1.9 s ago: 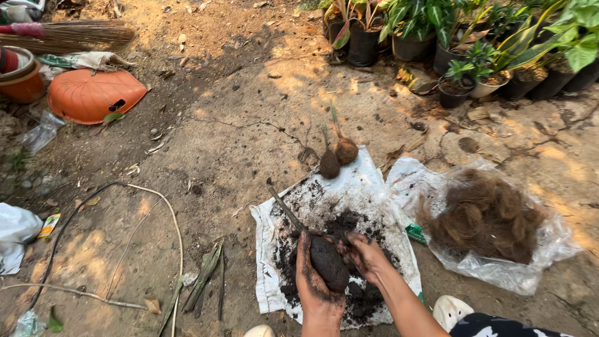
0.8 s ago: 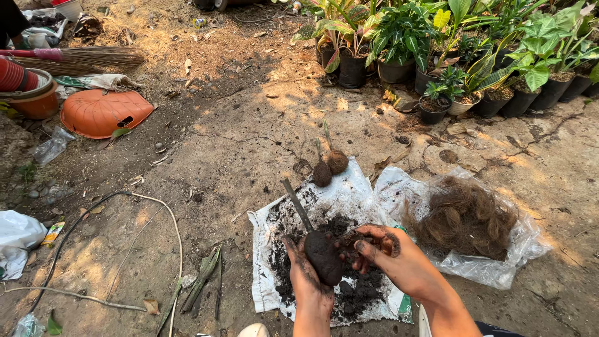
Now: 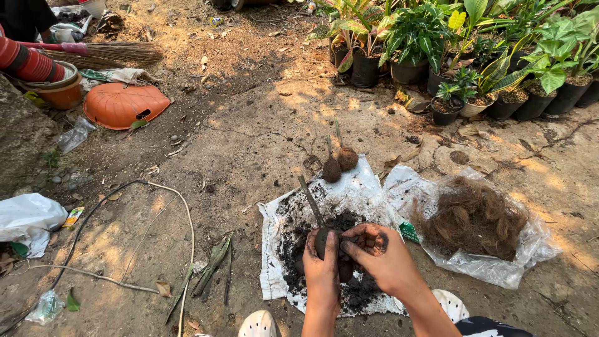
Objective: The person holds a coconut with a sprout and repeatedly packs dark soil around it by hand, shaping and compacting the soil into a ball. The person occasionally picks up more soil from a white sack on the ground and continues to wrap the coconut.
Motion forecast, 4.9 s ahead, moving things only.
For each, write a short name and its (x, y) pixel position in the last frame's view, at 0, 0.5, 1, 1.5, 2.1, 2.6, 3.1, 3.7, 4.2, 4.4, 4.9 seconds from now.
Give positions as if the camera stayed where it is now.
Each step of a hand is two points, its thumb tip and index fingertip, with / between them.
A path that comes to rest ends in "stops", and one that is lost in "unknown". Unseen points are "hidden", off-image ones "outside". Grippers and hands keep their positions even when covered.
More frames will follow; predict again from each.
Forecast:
soil-covered sprouted coconut: (330, 246) (331, 246) (332, 246) (332, 244) (308, 243) (329, 253) (334, 250) (326, 250) (333, 248) (330, 249) (336, 254)
left hand: (330, 233)/(331, 231) (337, 237)/(335, 232) (344, 241)/(334, 231) (345, 243)/(329, 231) (319, 240)/(306, 237) (309, 238)/(307, 238) (323, 245)/(323, 232) (294, 242)/(323, 223) (286, 246)/(319, 224) (281, 244)/(315, 223) (290, 242)/(323, 221)
right hand: (346, 248)/(344, 240) (351, 247)/(348, 239) (353, 243)/(349, 238) (354, 249)/(351, 243) (368, 237)/(364, 234) (364, 220)/(348, 222) (342, 239)/(329, 239) (343, 241)/(330, 237) (329, 258)/(329, 233) (326, 263)/(323, 233) (328, 260)/(322, 240)

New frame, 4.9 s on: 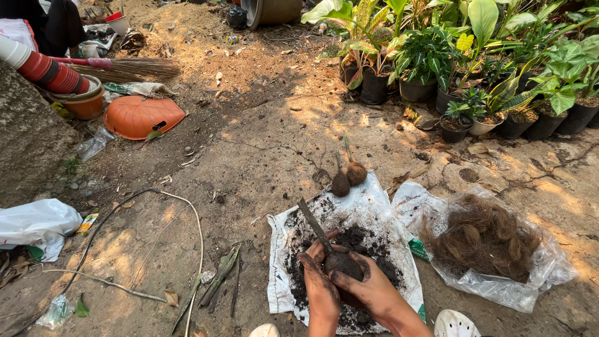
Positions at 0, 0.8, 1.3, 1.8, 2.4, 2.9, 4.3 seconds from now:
soil-covered sprouted coconut: (343, 269) (342, 272) (338, 271) (354, 269) (340, 273) (347, 269) (339, 282)
left hand: (298, 255)/(331, 235) (314, 253)/(337, 239) (312, 249)/(341, 251) (335, 261)/(360, 249) (299, 266)/(341, 245) (336, 257)/(349, 245) (295, 255)/(333, 230)
right hand: (335, 275)/(329, 255) (360, 252)/(350, 255) (338, 260)/(325, 257) (372, 251)/(348, 254) (362, 254)/(335, 250) (358, 254)/(339, 261) (362, 254)/(334, 260)

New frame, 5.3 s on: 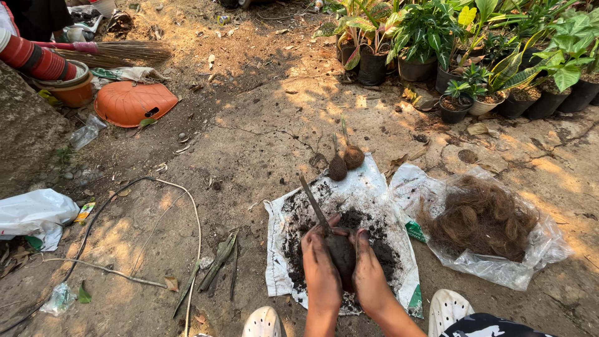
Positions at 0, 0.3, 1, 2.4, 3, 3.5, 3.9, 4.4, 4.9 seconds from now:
left hand: (310, 235)/(334, 223) (303, 235)/(338, 222) (315, 239)/(341, 231) (330, 237)/(336, 234) (328, 243)/(322, 215) (317, 236)/(335, 219) (330, 238)/(332, 221) (323, 245)/(339, 223) (322, 237)/(336, 234)
right hand: (362, 234)/(332, 234) (357, 233)/(331, 239) (350, 238)/(329, 237) (353, 234)/(329, 239) (346, 240)/(338, 246) (367, 232)/(334, 230) (348, 240)/(333, 244) (363, 232)/(342, 234) (349, 229)/(327, 238)

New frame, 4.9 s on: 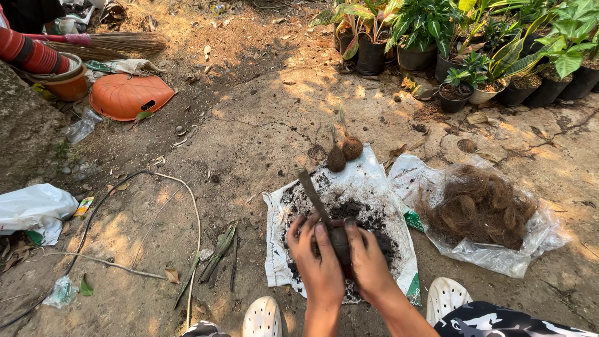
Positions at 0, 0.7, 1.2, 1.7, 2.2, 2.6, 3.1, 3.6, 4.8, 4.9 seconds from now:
soil-covered sprouted coconut: (338, 244) (335, 242) (326, 244) (334, 244) (347, 247) (351, 247) (318, 252) (323, 254) stops
left hand: (321, 228)/(335, 225) (310, 231)/(327, 218) (292, 231)/(328, 216) (293, 234)/(330, 212) (340, 235)/(354, 223) (344, 232)/(350, 220) (278, 229)/(303, 226) (285, 230)/(306, 227) (283, 237)/(312, 230) (283, 236)/(312, 230)
right hand: (348, 220)/(326, 229) (356, 227)/(333, 225) (337, 233)/(328, 221) (325, 244)/(324, 229) (355, 229)/(337, 232) (358, 223)/(339, 231) (353, 225)/(344, 210) (342, 238)/(316, 222) (336, 258)/(327, 220) (337, 260)/(330, 222)

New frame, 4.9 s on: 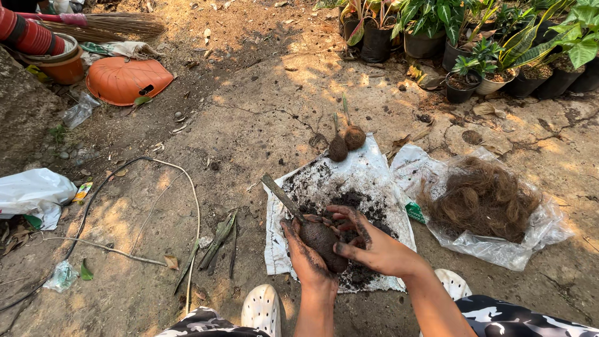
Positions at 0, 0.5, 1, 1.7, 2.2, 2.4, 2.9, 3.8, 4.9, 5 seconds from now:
soil-covered sprouted coconut: (322, 244) (336, 247) (351, 234) (348, 235) (340, 242) (341, 244) (325, 235) (333, 248) (342, 267) (342, 266)
left hand: (283, 225)/(312, 220) (291, 228)/(338, 227) (340, 222)/(331, 198) (331, 221)/(347, 209) (309, 217)/(330, 200) (304, 225)/(315, 204) (290, 230)/(318, 209) (312, 220)/(328, 221) (322, 240)/(340, 241) (323, 240)/(341, 242)
right hand: (337, 250)/(330, 212) (372, 211)/(328, 210) (379, 209)/(347, 212) (369, 212)/(341, 215) (358, 213)/(334, 218) (359, 213)/(332, 215) (338, 219)/(321, 224) (387, 221)/(381, 217) (354, 277)/(374, 269) (355, 271)/(374, 265)

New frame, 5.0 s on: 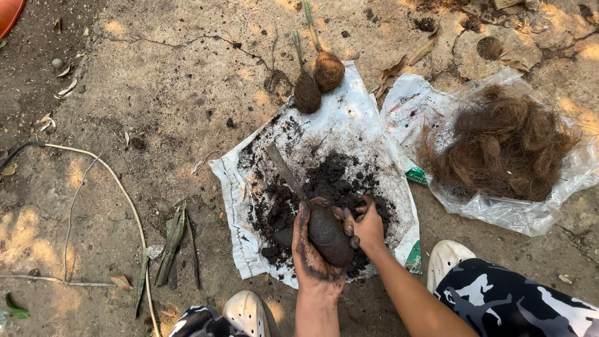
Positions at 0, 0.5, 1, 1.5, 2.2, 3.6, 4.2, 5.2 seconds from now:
soil-covered sprouted coconut: (328, 235) (327, 235) (328, 234) (329, 230) (320, 217) (297, 213) (296, 206) (288, 212)
left hand: (302, 207)/(324, 206) (301, 208)/(322, 205) (301, 206)/(324, 205) (300, 202)/(324, 201) (288, 187)/(313, 185) (249, 190)/(287, 180) (250, 189)/(292, 178) (251, 191)/(281, 180)
right hand: (341, 210)/(360, 198) (342, 216)/(356, 200) (344, 212)/(350, 200) (353, 213)/(355, 203) (372, 173)/(360, 154) (353, 121)/(361, 152) (335, 185)/(326, 173) (312, 232)/(297, 219)

